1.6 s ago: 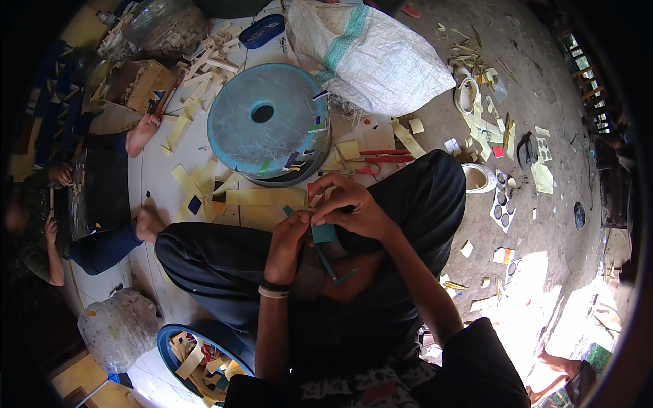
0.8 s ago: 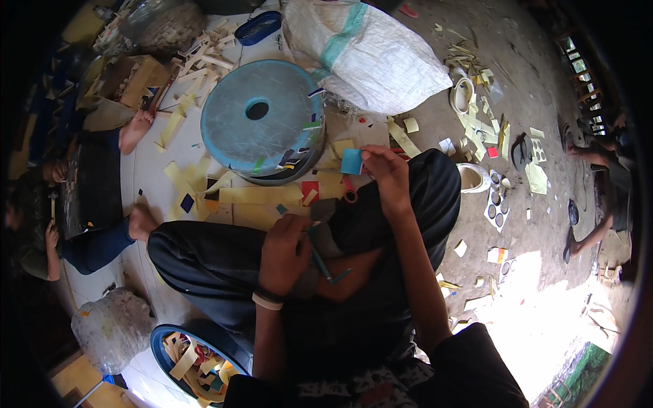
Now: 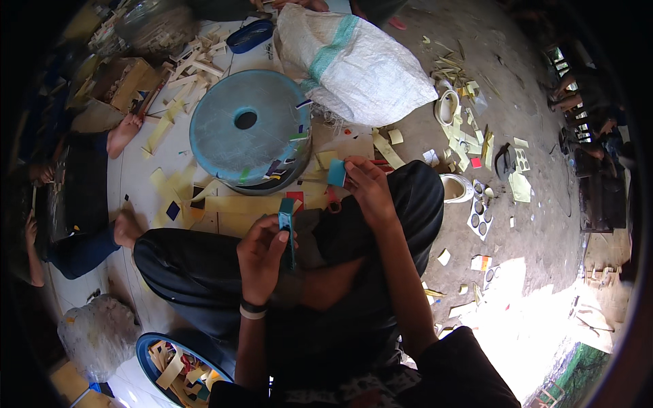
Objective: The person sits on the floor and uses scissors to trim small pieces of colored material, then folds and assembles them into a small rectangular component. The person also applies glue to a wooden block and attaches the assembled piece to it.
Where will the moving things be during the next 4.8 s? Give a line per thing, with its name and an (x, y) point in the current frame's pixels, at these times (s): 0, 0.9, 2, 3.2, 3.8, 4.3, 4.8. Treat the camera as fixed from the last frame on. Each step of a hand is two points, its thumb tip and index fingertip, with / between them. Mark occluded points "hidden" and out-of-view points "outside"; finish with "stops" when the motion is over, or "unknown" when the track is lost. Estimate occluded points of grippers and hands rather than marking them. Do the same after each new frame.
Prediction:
teal U-shaped wooden piece: (287, 230) (281, 245) (270, 229) (318, 229) (290, 222) (285, 232) (284, 229)
teal square sticker: (337, 172) (300, 225) (275, 221) (329, 199) (335, 203) (335, 203) (324, 206)
left hand: (290, 236)/(286, 218) (262, 228)/(259, 221) (267, 240)/(259, 224) (307, 238)/(310, 222) (295, 241)/(284, 226) (289, 234)/(289, 231) (269, 220)/(287, 224)
right hand: (349, 164)/(344, 160) (309, 236)/(303, 209) (286, 240)/(287, 207) (340, 208)/(338, 182) (342, 203)/(341, 186) (343, 199)/(340, 187) (337, 204)/(339, 191)

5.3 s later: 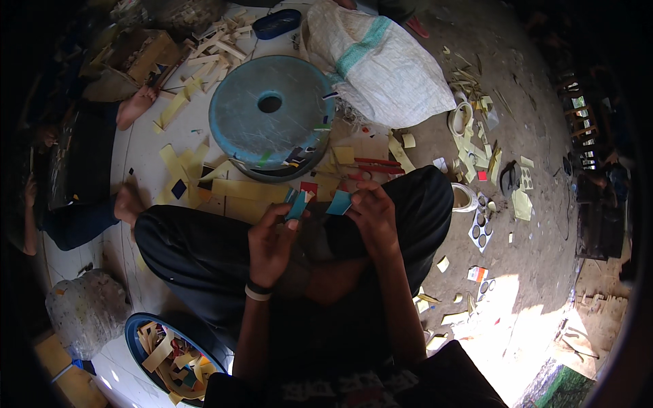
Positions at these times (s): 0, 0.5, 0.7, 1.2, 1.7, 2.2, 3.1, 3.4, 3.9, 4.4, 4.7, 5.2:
teal U-shaped wooden piece: (296, 206) (305, 220) stops
teal square sticker: (339, 203) (325, 220) (319, 223) (316, 223) (315, 223) (314, 223) (312, 220) (308, 217) (315, 222) (315, 218) stops
left hand: (295, 220)/(298, 209) (298, 223)/(302, 219) (299, 228)/(302, 219) (306, 231)/(306, 215) (305, 230)/(305, 215) (305, 222)/(301, 222) (304, 220)/(297, 224) (301, 219)/(294, 219) (311, 225)/(302, 223) (307, 226)/(300, 224) (310, 227)/(302, 222) (303, 219)/(298, 225)
right hand: (353, 197)/(357, 185) (334, 212)/(340, 200) (329, 214)/(335, 204) (326, 214)/(332, 205) (325, 213)/(330, 205) (323, 214)/(329, 202) (325, 222)/(332, 186) (322, 217)/(328, 186) (318, 217)/(316, 218) (315, 226)/(313, 220) (316, 222)/(314, 218) (312, 233)/(310, 213)

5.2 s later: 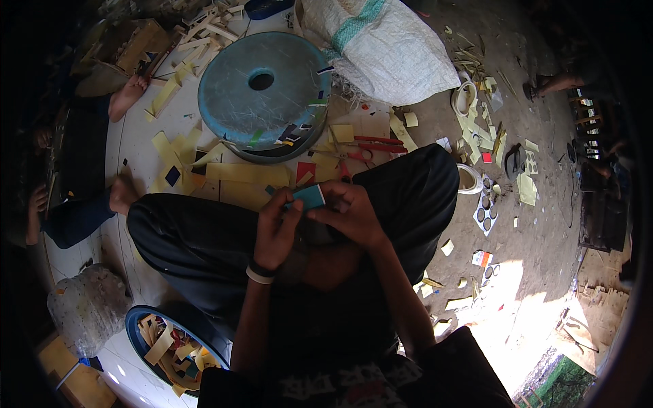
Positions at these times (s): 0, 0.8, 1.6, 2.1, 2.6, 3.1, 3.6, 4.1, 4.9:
teal square sticker: (309, 198) (311, 205) (313, 208) (305, 193) (308, 187) (314, 187) (318, 188) stops
left hand: (300, 202)/(295, 208) (308, 205)/(300, 193) (309, 210)/(309, 213) (304, 204)/(298, 208) (304, 202)/(297, 201) (309, 209)/(300, 200) (312, 213)/(294, 192) (311, 214)/(288, 190) (316, 214)/(297, 183)
right hand: (310, 216)/(307, 194) (313, 211)/(330, 173) (319, 211)/(336, 197) (317, 197)/(316, 190) (314, 199)/(313, 199) (315, 200)/(314, 202) (316, 198)/(321, 210) (334, 176)/(327, 184) (328, 186)/(331, 196)

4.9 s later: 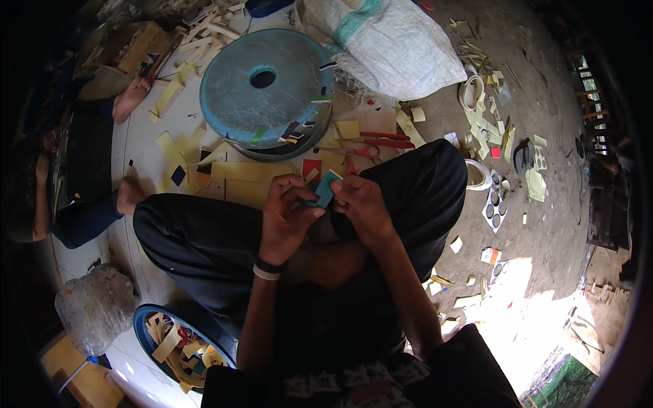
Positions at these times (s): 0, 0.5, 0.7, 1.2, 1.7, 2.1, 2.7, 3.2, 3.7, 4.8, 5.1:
teal U-shaped wooden piece: (314, 201) (314, 202) (316, 202) (308, 205) (278, 195) (284, 196) (313, 182) (315, 202) (318, 207) (323, 216) (314, 213)
left hand: (322, 212)/(302, 181) (317, 211)/(303, 185) (317, 211)/(305, 186) (318, 215)/(314, 191) (315, 217)/(327, 204) (319, 223)/(324, 208) (309, 200)/(295, 182) (309, 203)/(312, 186) (312, 205)/(317, 186) (303, 207)/(316, 190) (301, 204)/(312, 186)
right hand: (333, 183)/(337, 194) (327, 194)/(334, 204) (324, 198)/(329, 204) (327, 192)/(334, 203) (330, 187)/(324, 198) (329, 187)/(329, 188) (336, 178)/(330, 178) (326, 185)/(324, 186) (341, 171)/(326, 178) (337, 184)/(338, 181) (338, 181)/(337, 181)

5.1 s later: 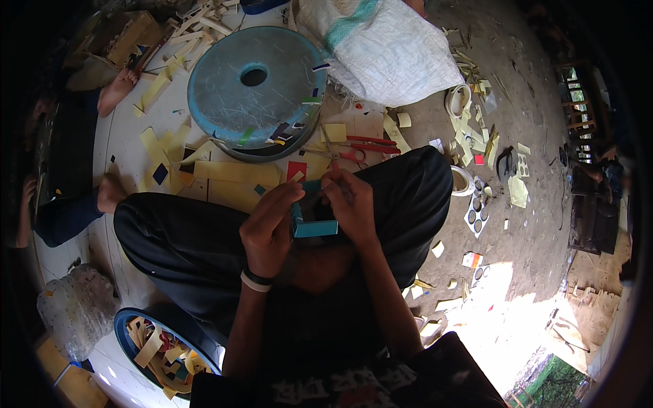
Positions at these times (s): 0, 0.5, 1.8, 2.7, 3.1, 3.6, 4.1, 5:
teal U-shaped wooden piece: (299, 216) (301, 217) (284, 191) (281, 195) (295, 193) (293, 198) (286, 195) (286, 204)
teal square sticker: (312, 187) (315, 187) (310, 199) (318, 207) (314, 194) (307, 190) hidden hidden
left hand: (286, 207)/(299, 189) (294, 210)/(300, 191) (294, 203)/(292, 182) (280, 194)/(295, 197) (282, 192)/(284, 196) (293, 200)/(293, 198) (299, 201)/(293, 203) (299, 206)/(293, 208)
right hand: (323, 185)/(322, 184) (328, 176)/(326, 179) (319, 181)/(326, 198) (304, 220)/(304, 212) (316, 191)/(309, 193) (314, 189)/(311, 194) (307, 199)/(305, 203) (308, 195)/(307, 194)

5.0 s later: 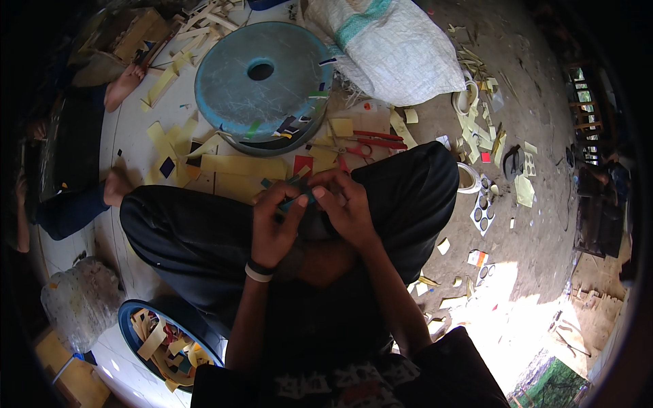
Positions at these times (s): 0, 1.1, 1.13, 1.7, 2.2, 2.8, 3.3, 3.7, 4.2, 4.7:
teal U-shaped wooden piece: (292, 197) (277, 180) (277, 178) (277, 172) (277, 174) (278, 193) (279, 195) (278, 195) (277, 192) (271, 199)
teal square sticker: hidden (284, 173) (284, 172) (282, 172) (287, 173) (299, 189) (301, 191) (300, 190) (293, 188) (288, 198)
pink-handled scissors: hidden (342, 157) (342, 157) (347, 165) (329, 203) (312, 210) (313, 209) (311, 209) (315, 203) (362, 159)
left hand: (305, 199)/(299, 201) (279, 178)/(282, 184) (279, 178)/(282, 184) (276, 180)/(281, 184) (276, 180)/(283, 182) (294, 189)/(296, 192) (298, 190)/(299, 193) (296, 191)/(296, 192) (287, 187)/(290, 192) (275, 184)/(282, 188)
right hand: (314, 189)/(313, 188) (346, 175)/(349, 151) (347, 175)/(350, 151) (350, 177)/(353, 157) (329, 235)/(321, 200) (310, 247)/(312, 218) (310, 245)/(311, 220) (310, 245)/(310, 220) (310, 235)/(312, 198) (367, 178)/(369, 148)

